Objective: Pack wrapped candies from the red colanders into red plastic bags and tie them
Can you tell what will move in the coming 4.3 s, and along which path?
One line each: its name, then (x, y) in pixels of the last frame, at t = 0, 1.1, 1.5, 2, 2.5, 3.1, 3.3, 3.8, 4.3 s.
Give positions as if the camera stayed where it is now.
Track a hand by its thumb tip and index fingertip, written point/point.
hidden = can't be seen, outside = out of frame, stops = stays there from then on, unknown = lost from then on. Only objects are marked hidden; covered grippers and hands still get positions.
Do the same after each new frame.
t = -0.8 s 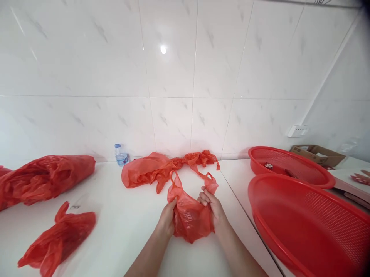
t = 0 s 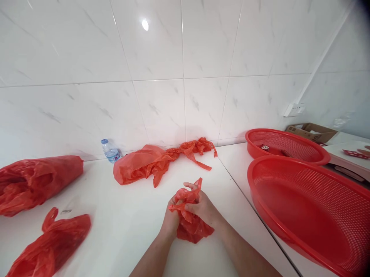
small red plastic bag of candies: (191, 219) (197, 219) (193, 217) (192, 224) (197, 223) (198, 218) (198, 215) (201, 207) (140, 227)
left hand: (187, 199)/(187, 203) (201, 214)/(191, 190) (179, 199)/(180, 203) (183, 201)/(179, 203) (192, 204)/(189, 204) (183, 203)/(188, 194) (179, 205)/(181, 204) (175, 225)/(165, 205) (120, 243)/(129, 222)
right hand: (184, 206)/(185, 187) (188, 198)/(189, 201) (193, 191)/(185, 191) (188, 209)/(183, 190) (198, 197)/(194, 196) (206, 185)/(201, 186) (215, 181)/(216, 179) (213, 182)/(213, 181) (191, 197)/(190, 196)

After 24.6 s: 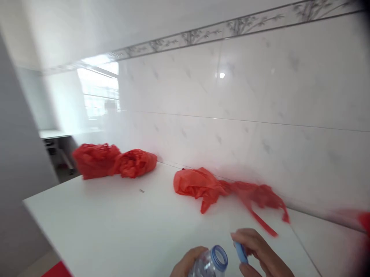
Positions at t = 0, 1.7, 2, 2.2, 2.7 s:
clear plastic water bottle: hidden outside outside outside (182, 264)
blue bottle cap: (240, 252) outside outside outside (198, 252)
right hand: (240, 261)/(232, 240) outside outside outside (189, 256)/(193, 246)

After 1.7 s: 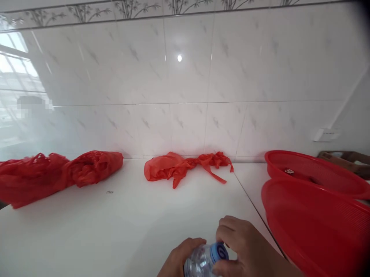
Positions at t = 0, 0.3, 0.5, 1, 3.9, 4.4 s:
clear plastic water bottle: (201, 263) (202, 267) (188, 255) (160, 232) hidden (203, 188)
blue bottle cap: (220, 252) (224, 259) (207, 239) (168, 215) hidden hidden
left hand: outside/(206, 243) outside/(212, 249) unknown
right hand: (211, 264)/(222, 254) (212, 264)/(217, 256) (201, 241)/(205, 241) (161, 221)/(164, 213) unknown

